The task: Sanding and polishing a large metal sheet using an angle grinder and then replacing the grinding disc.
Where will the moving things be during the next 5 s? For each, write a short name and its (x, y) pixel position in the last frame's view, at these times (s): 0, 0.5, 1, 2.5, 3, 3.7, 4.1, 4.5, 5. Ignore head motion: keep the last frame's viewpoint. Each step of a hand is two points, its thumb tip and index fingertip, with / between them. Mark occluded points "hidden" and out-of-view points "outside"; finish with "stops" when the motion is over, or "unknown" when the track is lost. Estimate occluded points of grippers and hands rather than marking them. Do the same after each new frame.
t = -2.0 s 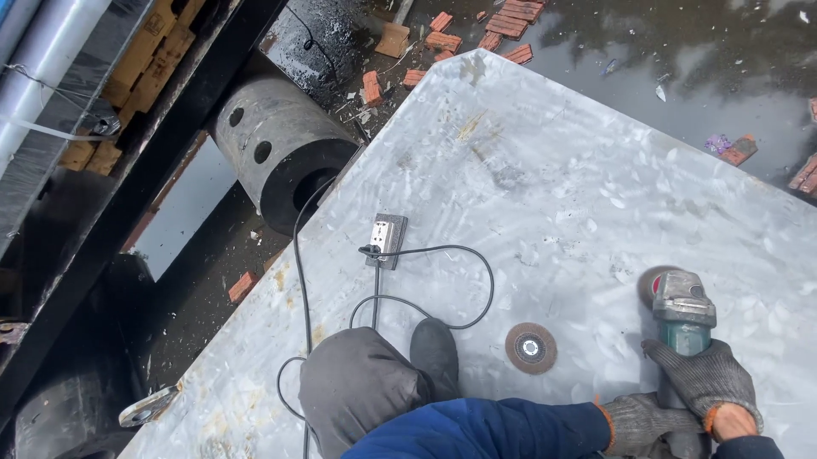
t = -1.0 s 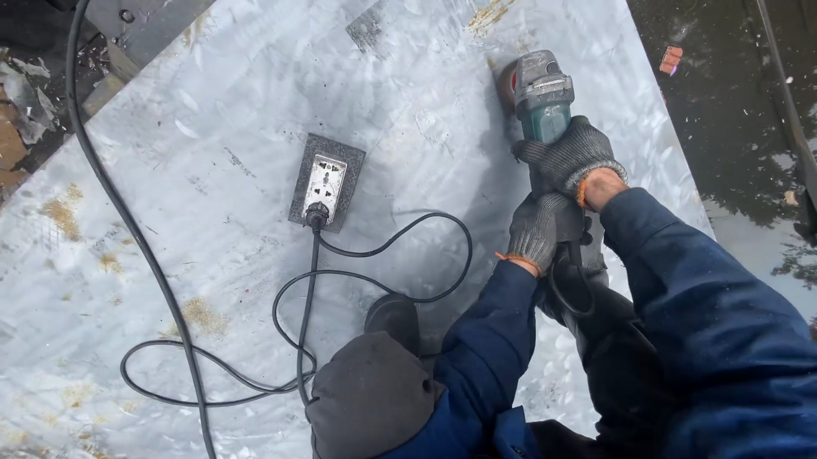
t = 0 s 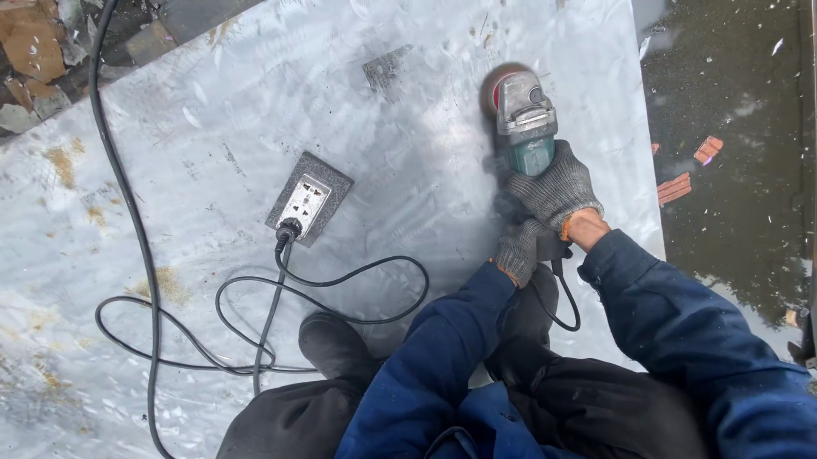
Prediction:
green and silver corded angle grinder: (531, 147) (536, 130) (566, 101) hidden (578, 140) outside outside outside outside
left hand: (557, 235)/(559, 228) (580, 223)/(570, 219) (582, 203)/(571, 209) (399, 195)/(408, 200) (384, 184)/(401, 190) (390, 180)/(403, 196) stops
right hand: (511, 169)/(556, 151) (521, 158)/(566, 138) (528, 142)/(573, 125) unknown

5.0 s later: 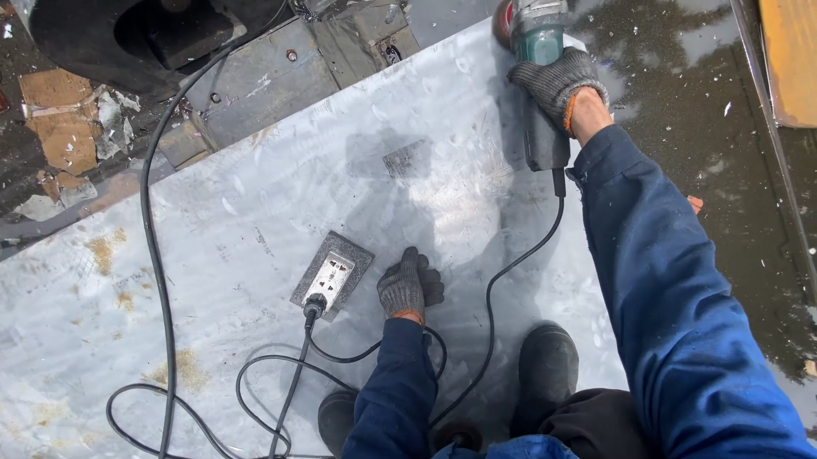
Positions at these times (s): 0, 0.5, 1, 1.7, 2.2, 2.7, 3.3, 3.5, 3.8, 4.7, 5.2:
green and silver corded angle grinder: (540, 48) (523, 47) (374, 119) (433, 140) (557, 126) (487, 162) (504, 120) (517, 105) (443, 176) (429, 221) (323, 165)
gray extension socket box with black cable: (332, 275) (332, 275) (332, 275) (332, 275) (332, 275) (332, 275) (332, 275) (332, 275) (332, 275) (180, 329) (177, 328)
left hand: (414, 249)/(425, 262) (416, 250)/(428, 263) (412, 248)/(424, 260) (416, 247)/(428, 260) (418, 247)/(430, 260) (417, 245)/(427, 257) (418, 247)/(428, 261) (418, 246)/(427, 260) (418, 247)/(427, 259) (255, 302)/(235, 310) (315, 288)/(277, 292)
right hand: (513, 74)/(537, 60) (487, 79)/(513, 70) (371, 157)/(400, 124) (428, 176)/(459, 145) (535, 150)/(572, 136) (478, 184)/(512, 158) (491, 145)/(526, 119) (491, 136)/(527, 111) (438, 209)/(464, 170) (427, 248)/(450, 206) (322, 202)/(350, 164)

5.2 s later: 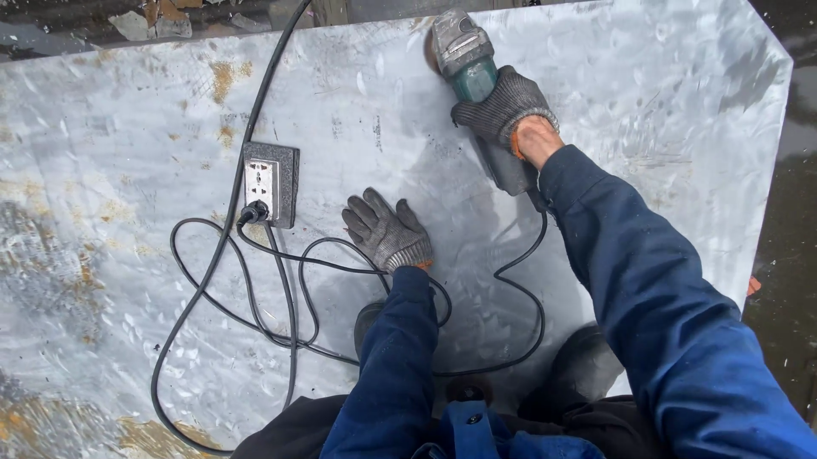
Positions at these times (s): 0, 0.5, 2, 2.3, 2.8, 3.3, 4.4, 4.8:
green and silver corded angle grinder: (474, 79) (485, 58) (611, 32) (762, 95) (794, 104) (795, 130) (756, 158) (680, 211)
right hand: (458, 116)/(497, 91) (456, 90)/(498, 72) (578, 64)/(613, 57) (715, 104)/(732, 109) (747, 115)/(759, 118) (756, 134)/(767, 142) (704, 168)/(743, 172) (648, 225)/(690, 220)

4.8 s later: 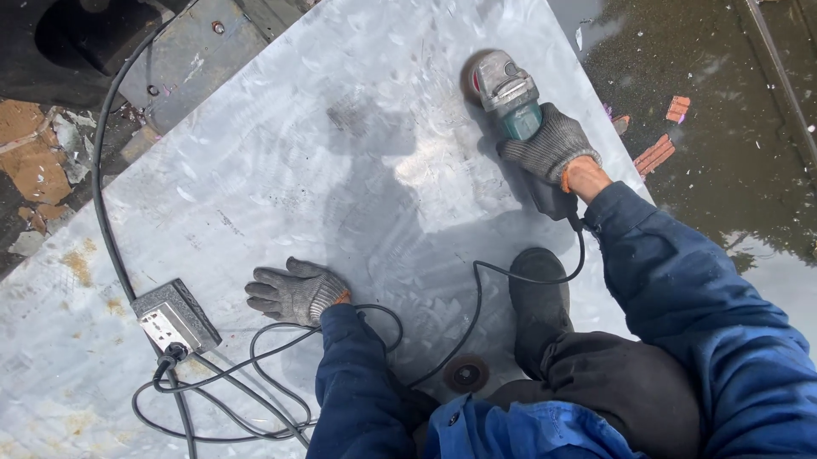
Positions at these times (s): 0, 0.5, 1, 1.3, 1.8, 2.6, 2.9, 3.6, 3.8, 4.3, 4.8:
green and silver corded angle grinder: (521, 120) (561, 113) (539, 167) (557, 144) (534, 148) (516, 94) (508, 85) (487, 99) (488, 84) (547, 106) (598, 101)
right hand: (502, 149)/(538, 119) (534, 155)/(574, 124) (523, 192)/(559, 158) (536, 178)/(576, 148) (521, 177)/(555, 139) (496, 142)/(534, 100) (483, 133)/(521, 97) (471, 129)/(514, 85) (468, 125)/(510, 86) (519, 146)/(553, 122) (568, 128)/(597, 117)

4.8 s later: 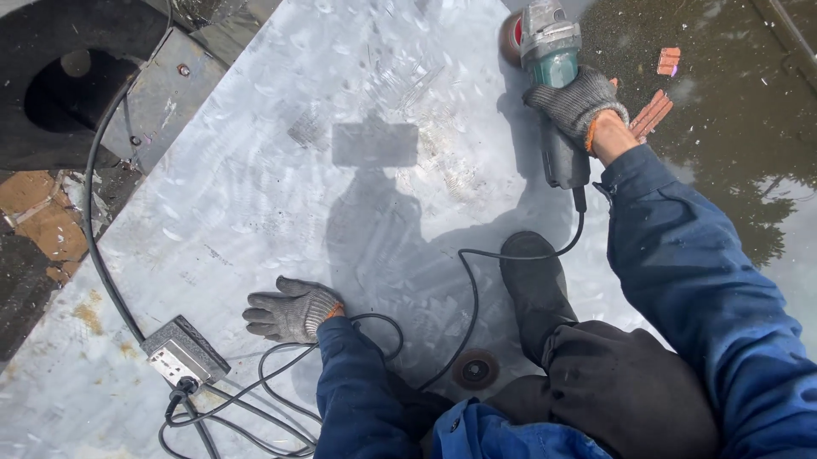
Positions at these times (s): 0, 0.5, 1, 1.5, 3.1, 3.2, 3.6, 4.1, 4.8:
green and silver corded angle grinder: (554, 70) (490, 166) (475, 193) (499, 192) (327, 144) (284, 155) (172, 269) (216, 202) (112, 292)
gray extension socket box with black cable: (183, 357) (183, 357) (183, 357) (183, 357) (194, 425) (216, 438) hidden hidden outside
left hand: (279, 280)/(248, 300) (279, 281)/(250, 299) (277, 280)/(248, 299) (278, 281)/(248, 301) (152, 429)/(147, 427) (193, 458)/outside (103, 422)/(76, 422) (123, 451)/outside (39, 415)/(14, 428)
right hand: (528, 103)/(557, 86) (482, 202)/(510, 163) (469, 225)/(499, 183) (494, 225)/(520, 185) (317, 190)/(346, 151) (289, 201)/(316, 159) (186, 301)/(202, 256) (216, 236)/(243, 205) (125, 326)/(138, 283)

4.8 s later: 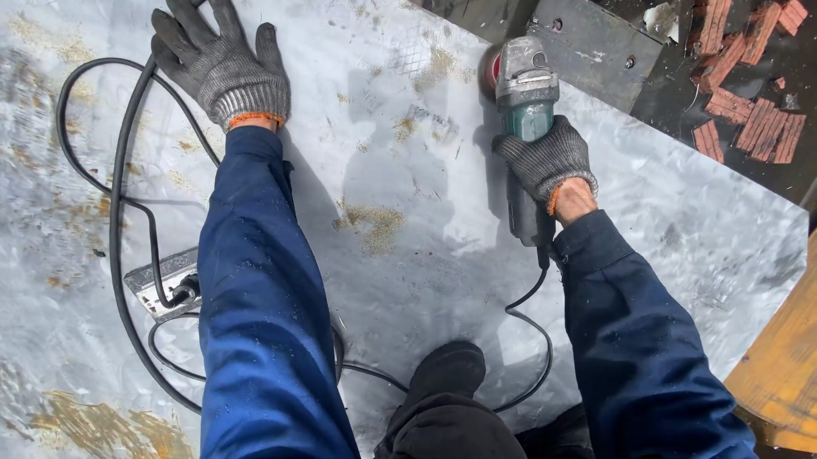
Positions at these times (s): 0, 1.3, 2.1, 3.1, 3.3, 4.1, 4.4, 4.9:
green and silver corded angle grinder: (529, 120) (485, 109) (483, 93) (509, 102) (488, 76) (454, 57) (447, 47) (465, 66)
left hand: (270, 27)/outside (306, 170)/(274, 146) (322, 198)/(289, 175) stops
right hand: (493, 146)/(530, 137) (453, 150)/(492, 122) (455, 137)/(496, 105) (478, 135)/(518, 111) (461, 111)/(501, 84) (427, 92)/(465, 63) (418, 88)/(455, 64) (436, 100)/(466, 81)

